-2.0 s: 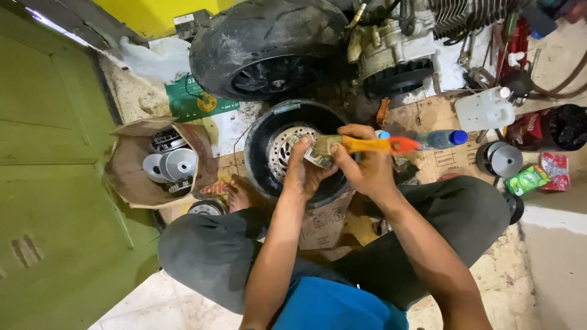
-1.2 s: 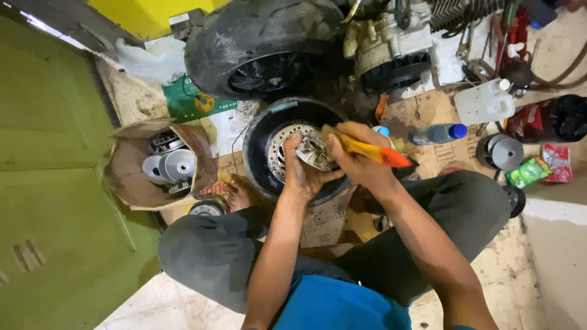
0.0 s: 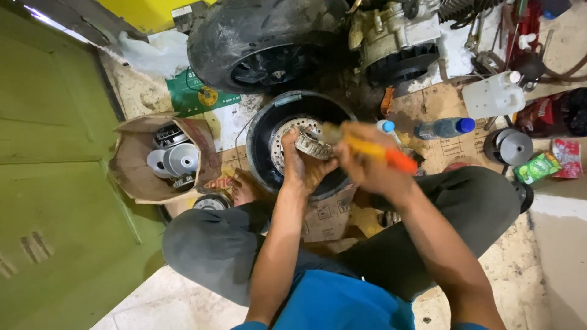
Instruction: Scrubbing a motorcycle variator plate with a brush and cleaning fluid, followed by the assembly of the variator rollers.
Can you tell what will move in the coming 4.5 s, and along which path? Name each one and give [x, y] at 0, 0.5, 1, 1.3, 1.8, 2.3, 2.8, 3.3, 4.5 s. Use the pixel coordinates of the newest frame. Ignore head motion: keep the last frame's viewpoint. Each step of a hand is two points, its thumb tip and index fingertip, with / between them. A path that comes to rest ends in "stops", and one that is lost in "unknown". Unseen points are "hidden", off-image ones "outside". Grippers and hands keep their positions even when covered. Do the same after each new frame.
yellow paintbrush with orange tip: [369, 148] [370, 129] [361, 138] [359, 139] [356, 148] [334, 141] [333, 145] [361, 142] [359, 164]
left hand: [293, 126]/[322, 128] [278, 124]/[319, 133] [286, 127]/[327, 133] [284, 130]/[324, 137] [275, 127]/[319, 135] [271, 130]/[309, 126] [288, 122]/[322, 124] [301, 128]/[325, 137] [293, 129]/[322, 139]
right hand: [332, 147]/[336, 145] [346, 134]/[355, 112] [324, 136]/[332, 134] [335, 130]/[344, 130] [333, 140]/[340, 138] [308, 161]/[318, 134] [313, 166]/[318, 136] [337, 141]/[338, 137] [336, 156]/[339, 161]

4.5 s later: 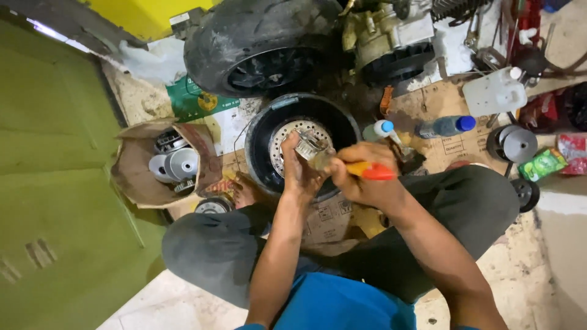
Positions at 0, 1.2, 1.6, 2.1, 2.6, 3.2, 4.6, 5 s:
finned silver variator plate: [312, 147] [302, 146] [314, 150] [312, 150] [313, 151] [312, 149] [302, 147] [300, 147]
yellow paintbrush with orange tip: [353, 167] [320, 150] [348, 131] [344, 158] [346, 162] [357, 142] [352, 158] [342, 148]
left hand: [290, 132]/[319, 141] [275, 134]/[319, 131] [287, 135]/[317, 135] [294, 130]/[321, 137] [288, 129]/[326, 138] [291, 128]/[321, 134] [276, 129]/[311, 136] [269, 129]/[311, 129]
right hand: [329, 159]/[333, 164] [307, 170]/[309, 144] [335, 145]/[336, 120] [324, 160]/[327, 153] [328, 160]/[334, 162] [340, 140]/[338, 138] [325, 150]/[328, 144] [327, 170]/[328, 169]

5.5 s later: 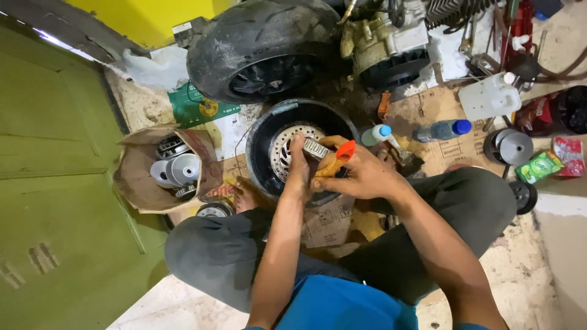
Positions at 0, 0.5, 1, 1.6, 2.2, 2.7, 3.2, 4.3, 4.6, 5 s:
finned silver variator plate: [316, 149] [311, 154] [305, 151] [303, 150] [300, 150] [297, 150] [299, 148] [316, 152] [309, 156] [304, 154]
yellow paintbrush with orange tip: [334, 162] [371, 152] [359, 149] [358, 170] [342, 170] [347, 171] [340, 175] [350, 164] [344, 160] [340, 186]
left hand: [298, 123]/[320, 130] [295, 135]/[304, 133] [275, 135]/[304, 136] [276, 134]/[312, 137] [273, 133]/[308, 133] [267, 136]/[304, 133] [263, 132]/[308, 129] [305, 137]/[302, 140] [294, 135]/[308, 137] [288, 136]/[308, 139]
right hand: [317, 186]/[318, 176] [337, 159]/[342, 159] [326, 146]/[330, 143] [323, 173]/[327, 175] [318, 173]/[328, 178] [321, 172]/[331, 180] [317, 183]/[327, 178] [328, 164]/[331, 156] [323, 152]/[327, 148] [313, 178]/[318, 171]

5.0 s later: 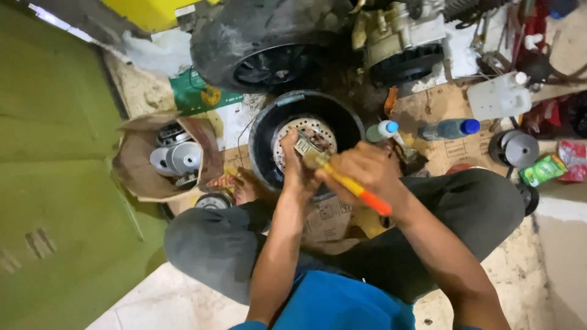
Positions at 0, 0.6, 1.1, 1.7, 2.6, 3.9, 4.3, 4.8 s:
finned silver variator plate: [310, 148] [308, 149] [318, 150] [324, 154] [309, 148] [312, 144] [319, 147] [319, 149]
yellow paintbrush with orange tip: [349, 183] [351, 159] [375, 142] [366, 152] [368, 168] [334, 153] [350, 175] [361, 162]
left hand: [295, 128]/[315, 133] [289, 126]/[314, 133] [297, 124]/[318, 132] [308, 130]/[320, 137] [285, 128]/[318, 133] [289, 128]/[330, 127] [295, 136]/[308, 138] [307, 129]/[315, 133]
right hand: [321, 174]/[326, 168] [330, 149]/[337, 144] [346, 150]/[346, 134] [350, 141]/[350, 149] [345, 156]/[353, 164] [316, 163]/[315, 143] [328, 172]/[327, 169] [336, 152]/[341, 164]

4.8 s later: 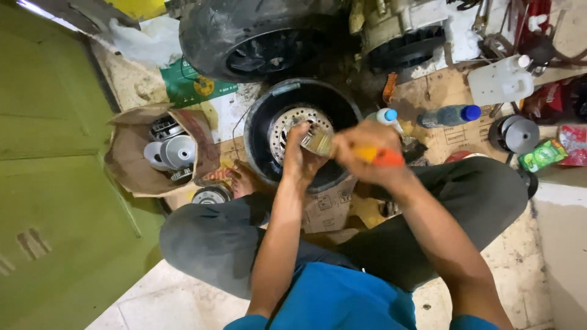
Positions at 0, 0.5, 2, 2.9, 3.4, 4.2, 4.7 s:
finned silver variator plate: [316, 140] [272, 135] [291, 124] [306, 113] stops
yellow paintbrush with orange tip: [360, 153] [305, 161] stops
large clear bottle with dark blue cap: [448, 116] [448, 116] [425, 119] [451, 98] [447, 132] [448, 143] [458, 145]
left hand: [303, 120]/[312, 124] [241, 118]/[275, 116] [277, 124]/[283, 112] [279, 97]/[298, 94] [291, 118]/[304, 90] [275, 98]/[305, 88] [279, 102]/[309, 94]
right hand: [333, 144]/[339, 155] [304, 154]/[300, 144] [431, 142]/[452, 113] [414, 124]/[450, 86] [409, 153]/[436, 102] [416, 165]/[463, 113] [427, 164]/[485, 121]

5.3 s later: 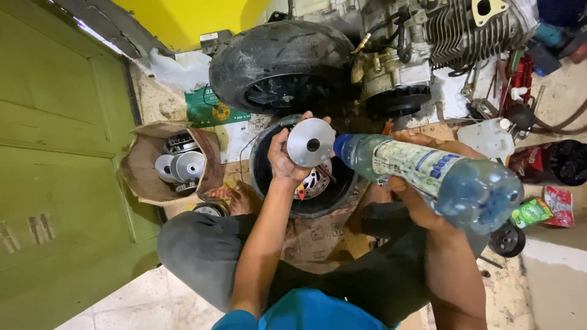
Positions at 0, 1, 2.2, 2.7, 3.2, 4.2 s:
large clear bottle with dark blue cap: [427, 172] [415, 173] [441, 167] [442, 178] [438, 197] [454, 157]
left hand: [285, 130]/[310, 115] [288, 137]/[312, 115] [275, 132]/[299, 117] [273, 136]/[297, 115] [288, 137]/[309, 119] [288, 136]/[299, 122]
right hand: [405, 188]/[425, 141] [391, 202]/[419, 149] [410, 171]/[450, 144] [470, 185]/[442, 149] [401, 198]/[449, 168] [423, 165]/[468, 127]

